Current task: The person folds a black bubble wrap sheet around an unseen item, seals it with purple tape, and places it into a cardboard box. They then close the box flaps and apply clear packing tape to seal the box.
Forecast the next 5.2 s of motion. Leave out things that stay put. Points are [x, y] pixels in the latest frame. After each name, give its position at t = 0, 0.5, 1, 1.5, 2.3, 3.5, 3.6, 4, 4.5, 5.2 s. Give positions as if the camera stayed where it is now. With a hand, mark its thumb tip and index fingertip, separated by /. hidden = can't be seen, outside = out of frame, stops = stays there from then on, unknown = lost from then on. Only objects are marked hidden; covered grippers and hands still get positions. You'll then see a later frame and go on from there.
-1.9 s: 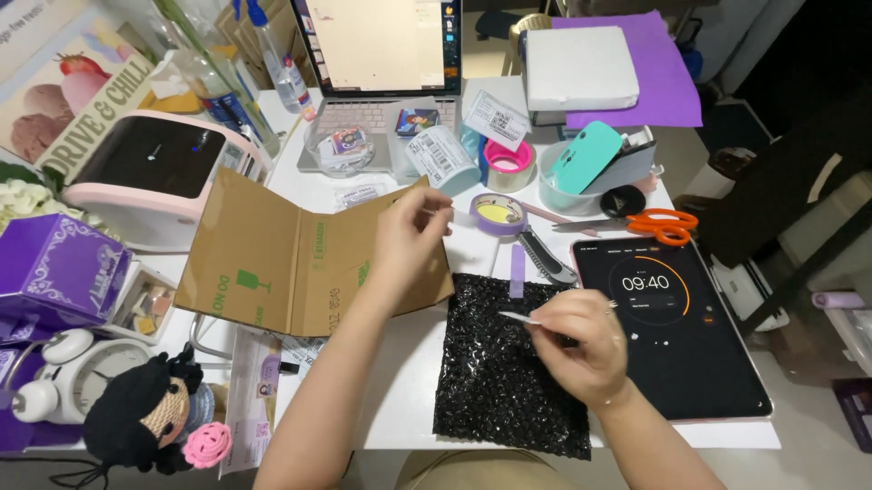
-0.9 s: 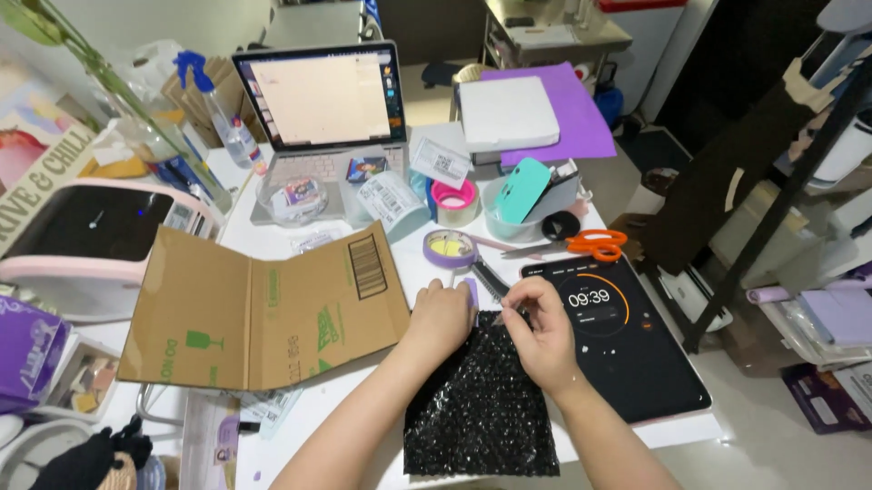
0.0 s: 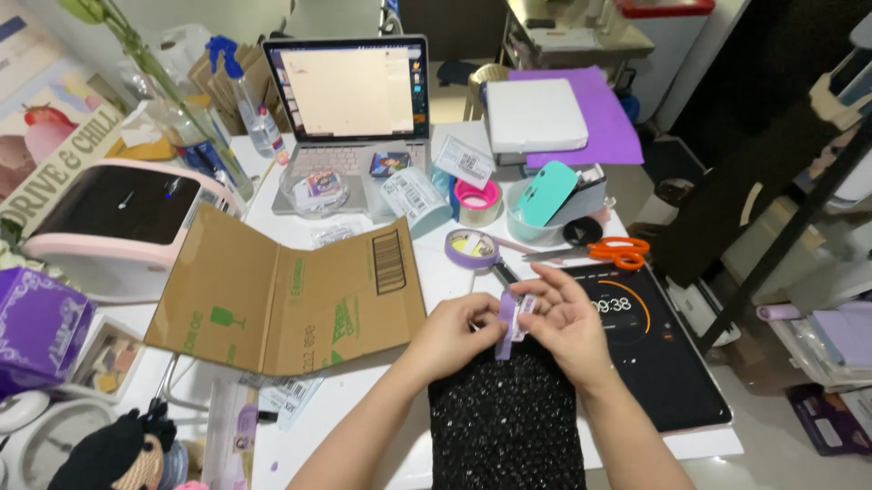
black bubble wrap package: [504, 419] [499, 389] [502, 402] [506, 412] [485, 407] [495, 422] [494, 423] [489, 416] [488, 416] [488, 423]
white PULL HERE label: [525, 314] [522, 309] [516, 313] [519, 316] [472, 296] [472, 306] [471, 306] [474, 305] [474, 308] [463, 328]
left hand: [502, 327]/[508, 314] [496, 320]/[493, 331] [499, 318]/[497, 321] [499, 316]/[498, 319] [454, 290]/[458, 288] [461, 294]/[469, 298] [461, 294]/[469, 297] [466, 297]/[470, 297] [474, 320]/[471, 301] [456, 303]/[461, 305]
right hand: [516, 320]/[530, 271] [522, 323]/[530, 323] [516, 328]/[525, 294] [522, 326]/[524, 321] [477, 297]/[480, 299] [476, 308]/[479, 305] [475, 310]/[479, 305] [474, 310]/[481, 306] [476, 312]/[482, 305] [465, 334]/[469, 328]

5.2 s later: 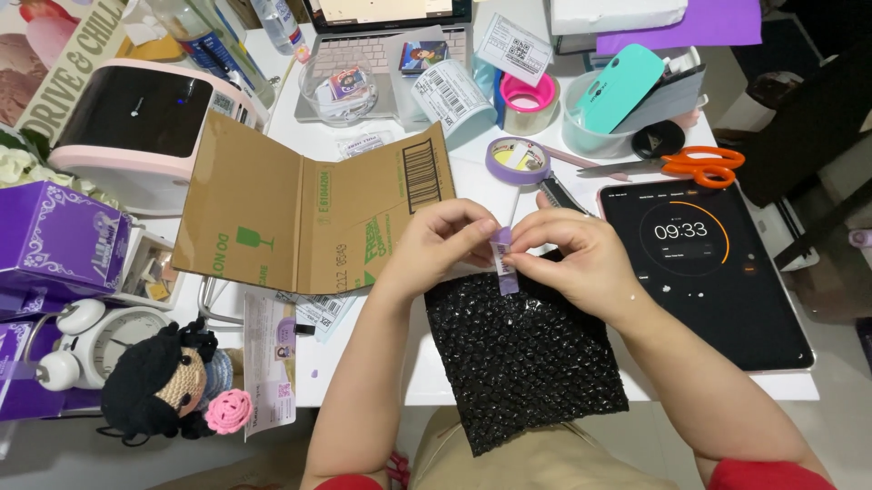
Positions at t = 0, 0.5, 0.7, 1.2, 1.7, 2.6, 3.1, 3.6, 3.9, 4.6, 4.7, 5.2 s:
white PULL HERE label: [503, 253] [498, 258] [498, 255] [506, 252] [512, 256] hidden hidden hidden [508, 252] [511, 239] [511, 238] [482, 216]
left hand: [496, 225]/[502, 228] [489, 229]/[496, 236] [490, 226]/[497, 236] [493, 226]/[499, 238] [502, 242]/[505, 240] [518, 241]/[516, 239] [515, 233]/[515, 241] [510, 224]/[510, 239] [513, 223]/[511, 233] [514, 226]/[514, 223] [512, 223]/[514, 224] [521, 242]/[516, 231]
right hand: [505, 260]/[510, 254] [502, 263]/[507, 260] [504, 257]/[509, 258] [506, 254]/[514, 256] [511, 255]/[527, 248] [502, 265]/[499, 257] [504, 265]/[509, 270] [504, 255]/[519, 273] [506, 268]/[522, 269] [511, 255]/[525, 263] [508, 256]/[524, 264] [512, 255]/[525, 251]

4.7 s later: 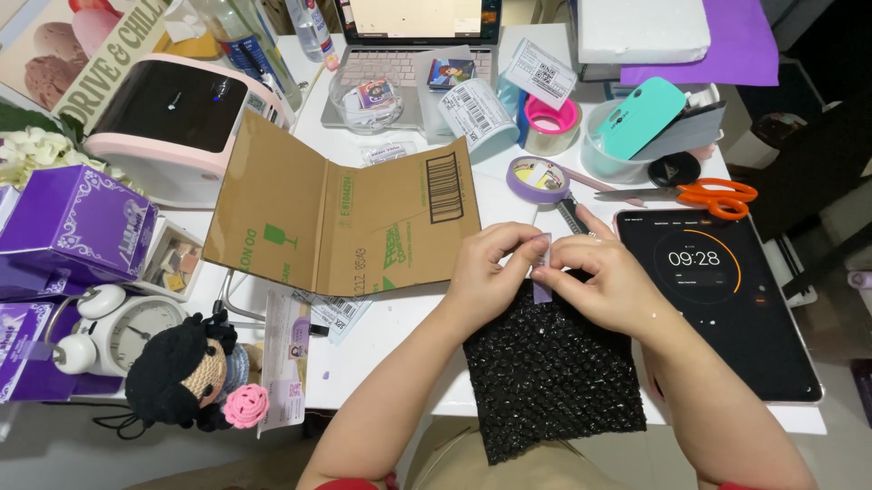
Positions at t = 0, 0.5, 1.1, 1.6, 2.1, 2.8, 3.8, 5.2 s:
black bubble wrap package: [552, 365] [555, 361] [543, 295] [551, 299] [638, 260] [636, 230] [518, 283] [457, 249]
folded brown cardboard: [338, 218] [338, 218] [338, 218] [338, 218] [338, 218] [351, 223] [449, 286] [425, 283]
white PULL HERE label: [542, 255] [516, 231] [485, 204] [496, 208] [634, 123] [658, 88] [493, 180] hidden
left hand: [546, 240]/[548, 241] [555, 259]/[550, 249] [492, 205]/[486, 170] [518, 228]/[517, 229] [362, 266]/[312, 243] [270, 239]/[225, 192] [416, 298]/[403, 273] [391, 318]/[413, 294]
right hand: [538, 273]/[552, 281] [541, 271]/[555, 268] [587, 301]/[573, 259] [595, 304]/[586, 260] [695, 265]/[695, 237] [692, 246]/[687, 210] [554, 279]/[578, 225] [507, 260]/[523, 221]

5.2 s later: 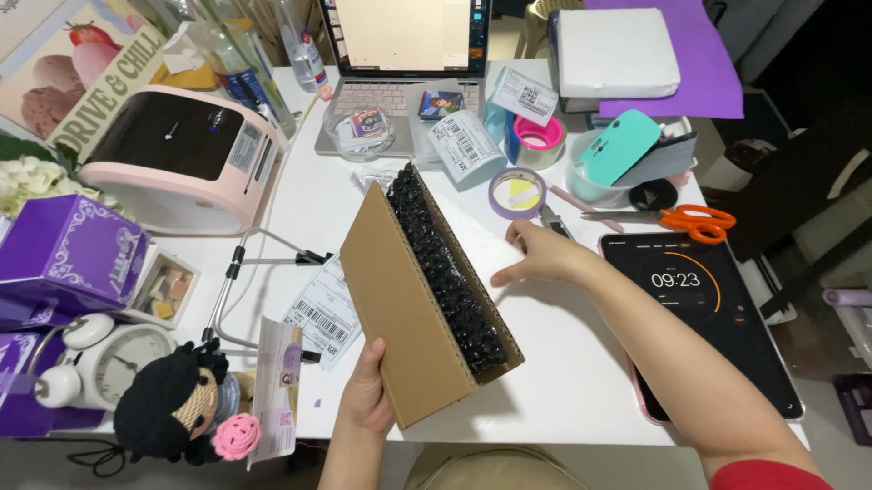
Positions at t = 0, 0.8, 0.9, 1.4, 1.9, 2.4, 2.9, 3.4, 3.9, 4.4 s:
black bubble wrap package: [447, 272] [511, 282] [514, 284] [537, 298] [496, 316] [529, 265] [522, 285] [518, 300] [511, 290] [519, 292]
folded brown cardboard: [416, 306] [446, 308] [446, 308] [468, 311] [411, 332] [474, 308] [515, 304] [518, 314] [507, 307] [529, 312]
white PULL HERE label: hidden [417, 182] [417, 178] [485, 180] [465, 200] [401, 205] hidden hidden hidden hidden
white foam sheet: [480, 242] [626, 53] [627, 80] stops
left hand: [382, 342]/[404, 317] [419, 341]/[401, 293] [419, 344]/[405, 292] [386, 294]/[440, 276] [387, 318]/[442, 321] [427, 311]/[425, 299] [514, 409]/[503, 388] [432, 309]/[411, 284] [437, 263]/[404, 296] [481, 337]/[461, 279]
right hand: [496, 282]/[510, 244] [692, 65]/[745, 44] [670, 104]/[693, 80] [548, 306]/[573, 234] [517, 328]/[541, 244] [544, 287]/[546, 221] [584, 314]/[548, 253] [579, 340]/[559, 298] [572, 340]/[551, 278] [578, 288]/[563, 272]

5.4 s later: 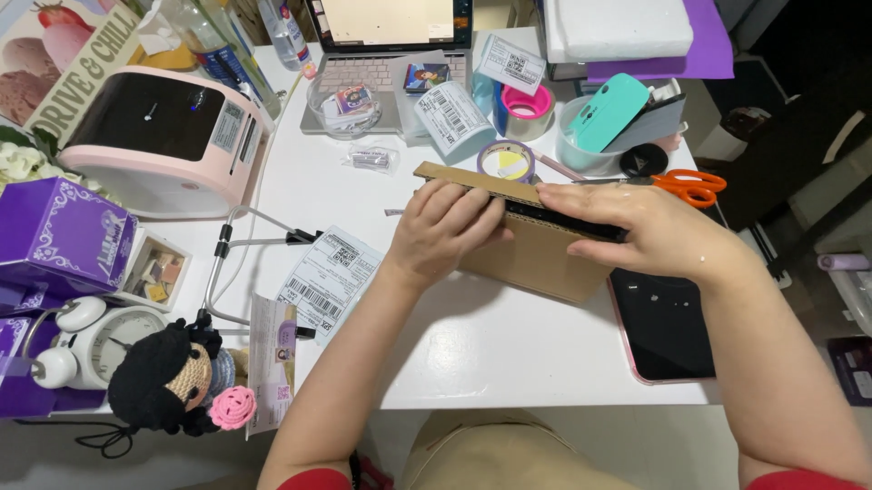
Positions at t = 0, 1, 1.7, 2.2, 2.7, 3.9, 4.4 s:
folded brown cardboard: [525, 242] [510, 245] [512, 245] [517, 213] [500, 225] [551, 277] [550, 290]
white PULL HERE label: [394, 212] [393, 216] [397, 212] [507, 72] [499, 96] [553, 413] [554, 436]
left hand: [516, 232]/[500, 205] [543, 243]/[521, 187] [531, 238]/[521, 176] [447, 221]/[444, 184] [438, 206]/[449, 204] [494, 275]/[487, 236] [470, 281]/[488, 286]
right hand: [572, 252]/[541, 197] [554, 259]/[539, 198] [540, 244]/[553, 189] [582, 254]/[614, 189] [550, 275]/[576, 206] [599, 254]/[592, 223] [615, 255]/[610, 230]

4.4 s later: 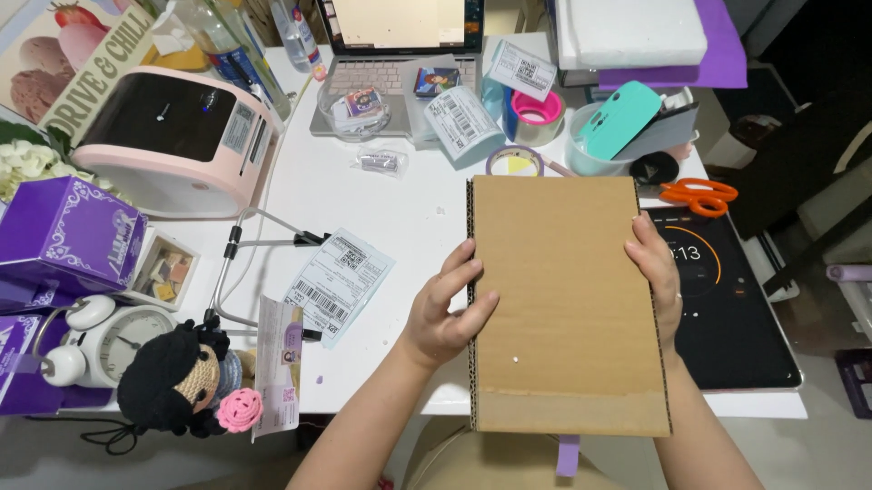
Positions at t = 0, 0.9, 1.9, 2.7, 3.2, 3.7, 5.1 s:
black bubble wrap package: hidden hidden hidden hidden hidden [572, 251] [531, 342]
folded brown cardboard: [564, 305] [517, 269] [527, 232] [543, 234] [538, 247] [503, 239] [490, 300]
white PULL HERE label: [568, 456] [528, 147] [593, 134] [605, 134] [577, 130] hidden hidden
left hand: [483, 295]/[502, 302] [486, 249]/[444, 221] [526, 321]/[487, 287] [466, 323]/[417, 271] [471, 320]/[456, 271] [426, 304]/[420, 268] [458, 321]/[435, 250]
right hand: [630, 270]/[625, 244] [551, 291]/[583, 232] [563, 279]/[604, 242] [586, 278]/[625, 246] [582, 283]/[627, 233] [609, 295]/[592, 252] [537, 325]/[548, 299]

